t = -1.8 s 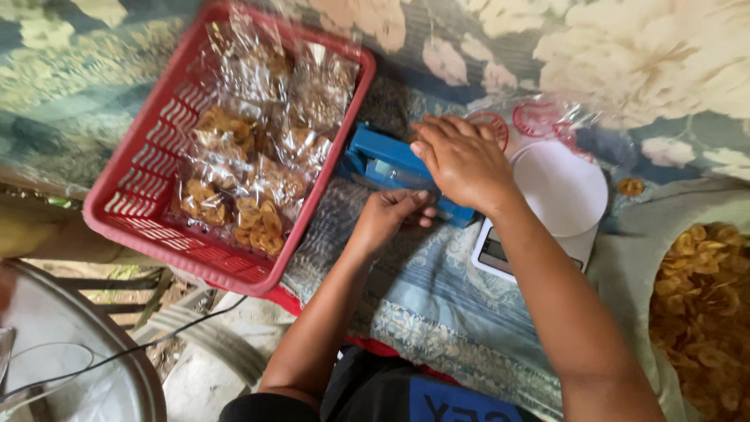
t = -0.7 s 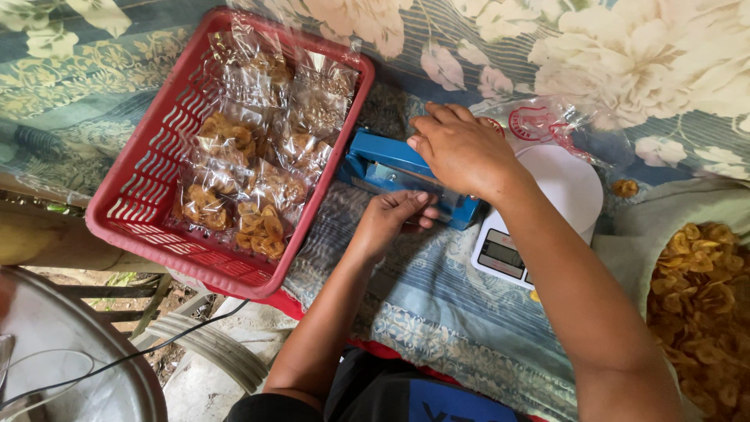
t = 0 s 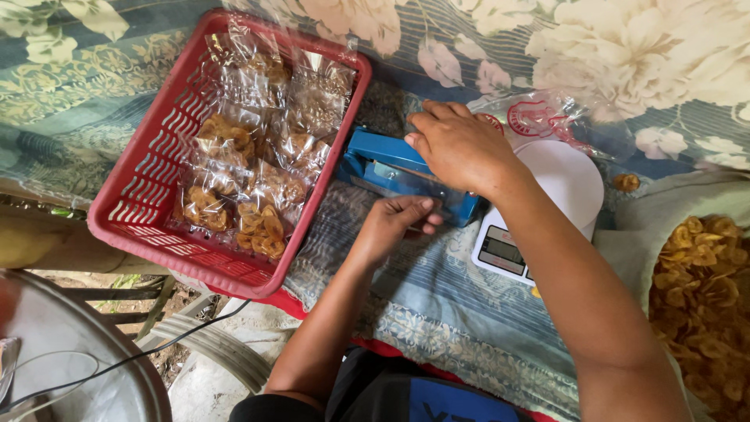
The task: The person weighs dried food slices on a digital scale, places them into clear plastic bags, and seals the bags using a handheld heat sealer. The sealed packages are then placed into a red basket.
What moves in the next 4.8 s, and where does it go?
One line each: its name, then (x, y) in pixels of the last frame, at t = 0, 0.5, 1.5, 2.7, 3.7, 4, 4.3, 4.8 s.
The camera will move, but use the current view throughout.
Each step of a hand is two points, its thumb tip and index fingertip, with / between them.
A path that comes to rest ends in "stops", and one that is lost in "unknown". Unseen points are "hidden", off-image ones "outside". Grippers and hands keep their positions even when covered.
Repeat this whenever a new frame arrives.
blue heat sealer: (405, 169) (405, 169) (402, 168) (402, 168) (370, 158) stops
left hand: (426, 202)/(437, 206) (423, 203)/(433, 207) (422, 194)/(433, 198) (421, 194)/(433, 197) (448, 135)/(450, 121) (457, 144)/(458, 129) stops
right hand: (413, 139)/(414, 120) (414, 139)/(414, 120) (412, 143)/(413, 127) (413, 145)/(411, 132) (439, 158)/(433, 141) (442, 159)/(429, 137) (440, 156)/(425, 127) (438, 159)/(423, 133)

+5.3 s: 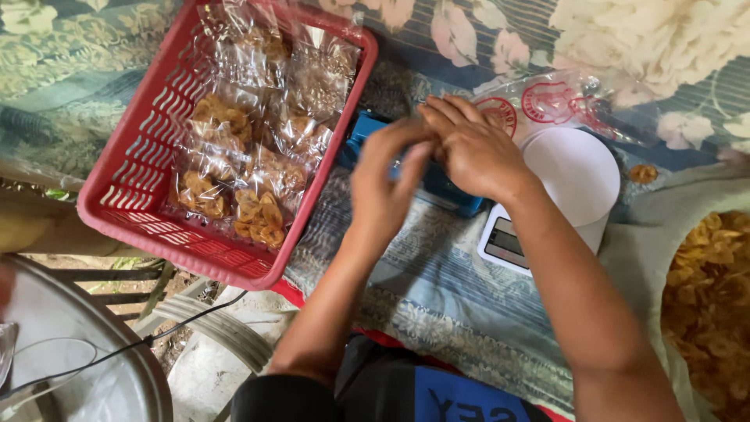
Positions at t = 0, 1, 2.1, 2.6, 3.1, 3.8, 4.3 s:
blue heat sealer: (428, 172) (415, 163) (416, 164) (412, 165) (409, 162) (409, 161) (403, 155)
left hand: (419, 152)/(414, 140) (431, 182)/(444, 186) (436, 183)/(446, 194) (433, 185)/(442, 199) (431, 184)/(440, 199) stops
right hand: (434, 141)/(431, 108) (423, 133)/(424, 110) (425, 136)/(425, 112) (420, 141)/(420, 118) stops

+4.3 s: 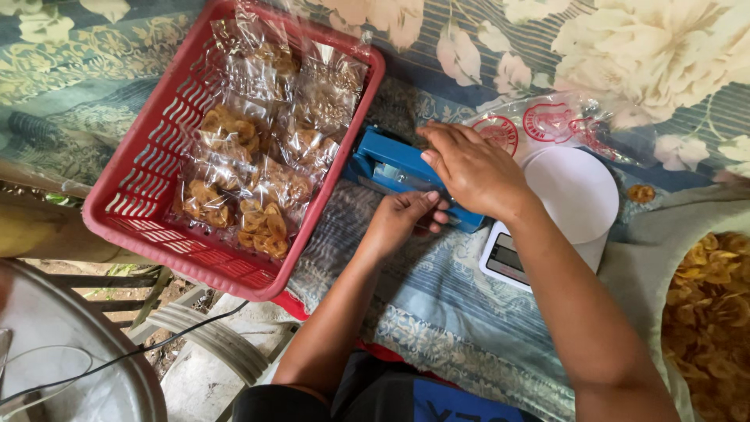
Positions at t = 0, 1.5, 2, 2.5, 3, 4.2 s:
blue heat sealer: (410, 166) (411, 170) (421, 174) (428, 176) (426, 176) (418, 173)
clear bag of dried slices: (416, 193) (417, 196) (423, 195) (432, 191) (437, 189) (424, 191)
left hand: (432, 195)/(443, 207) (437, 195)/(444, 210) (440, 195)/(449, 205) (446, 189)/(456, 197) (453, 189)/(465, 195) (444, 187)/(451, 201)
right hand: (427, 157)/(427, 133) (427, 158)/(423, 129) (431, 153)/(425, 131) (430, 132)/(428, 113) (427, 135)/(427, 114) (425, 150)/(424, 129)

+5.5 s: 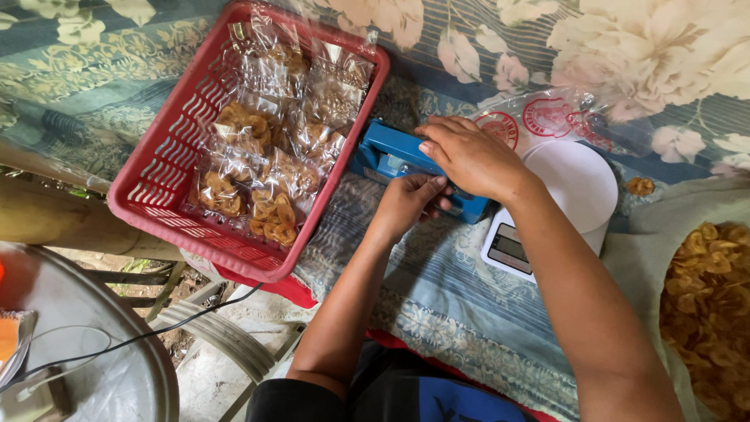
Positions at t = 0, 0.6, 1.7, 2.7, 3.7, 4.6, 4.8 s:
blue heat sealer: (415, 162) (418, 163) (415, 164) (415, 163) (425, 163) (428, 149) (428, 149)
clear bag of dried slices: (422, 181) (416, 179) (415, 180) (415, 178) (429, 182) (550, 200) (596, 206)
left hand: (441, 177)/(448, 193) (425, 174)/(436, 188) (429, 177)/(435, 191) (427, 176)/(435, 188) (437, 173)/(444, 184) (553, 177)/(563, 184) (608, 191)/(607, 178)
right hand: (425, 147)/(423, 130) (426, 148)/(422, 129) (425, 147)/(426, 125) (425, 147)/(426, 124) (428, 100)/(429, 89) (553, 195)/(555, 160) (599, 187)/(587, 179)

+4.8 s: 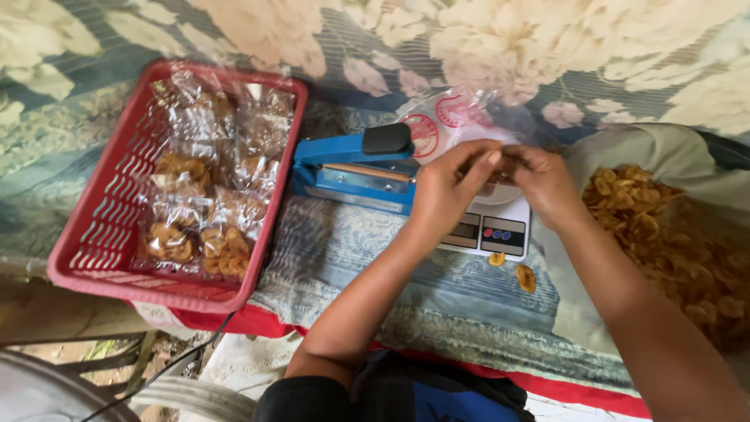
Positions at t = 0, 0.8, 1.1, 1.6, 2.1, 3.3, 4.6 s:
clear bag of dried slices: (498, 178) (510, 190) (511, 189) (504, 190) (480, 208) (210, 239) (227, 185)
left hand: (492, 162)/(494, 152) (510, 175)/(517, 166) (506, 172)/(509, 154) (499, 168)/(505, 160) (474, 181)/(480, 179) (150, 231)/(143, 219) (220, 194)/(197, 182)
right hand: (502, 162)/(492, 157) (528, 188)/(525, 167) (529, 186)/(525, 171) (530, 184)/(524, 176) (502, 188)/(491, 187) (201, 224)/(204, 186) (232, 147)/(223, 119)

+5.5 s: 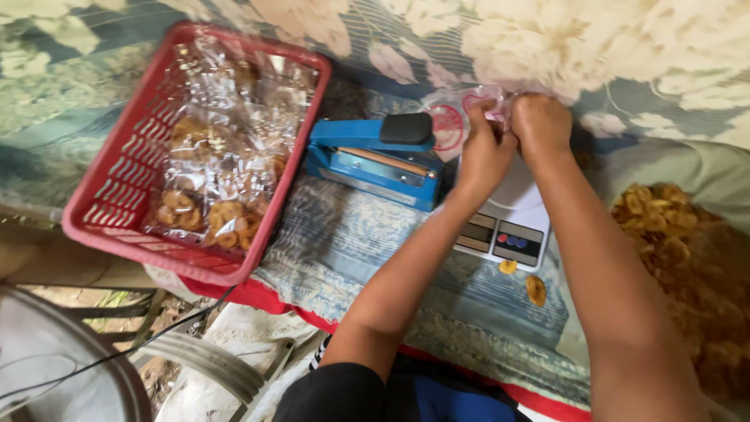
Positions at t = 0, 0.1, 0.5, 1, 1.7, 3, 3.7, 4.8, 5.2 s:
red-printed pack of plastic bags: (480, 109) (484, 112) (483, 111) (477, 104) (477, 113) (538, 112) (493, 113) (519, 115) (519, 115)
empty clear plastic bag: hidden hidden hidden hidden hidden (580, 113) (724, 123) (647, 204) (640, 196)
left hand: (506, 132)/(486, 102) (510, 131)/(490, 103) (504, 120)/(477, 93) (498, 99)/(483, 88) (505, 108)/(503, 110) (504, 101)/(513, 88) (549, 131)/(562, 91) (663, 175)/(664, 171) (668, 185)/(624, 171)
right hand: (523, 110)/(523, 109) (527, 108)/(528, 109) (520, 94)/(521, 107) (514, 105)/(519, 107) (512, 108)/(518, 108) (577, 121)/(584, 122) (734, 149)/(715, 148) (659, 193)/(652, 188) (658, 207)/(686, 163)

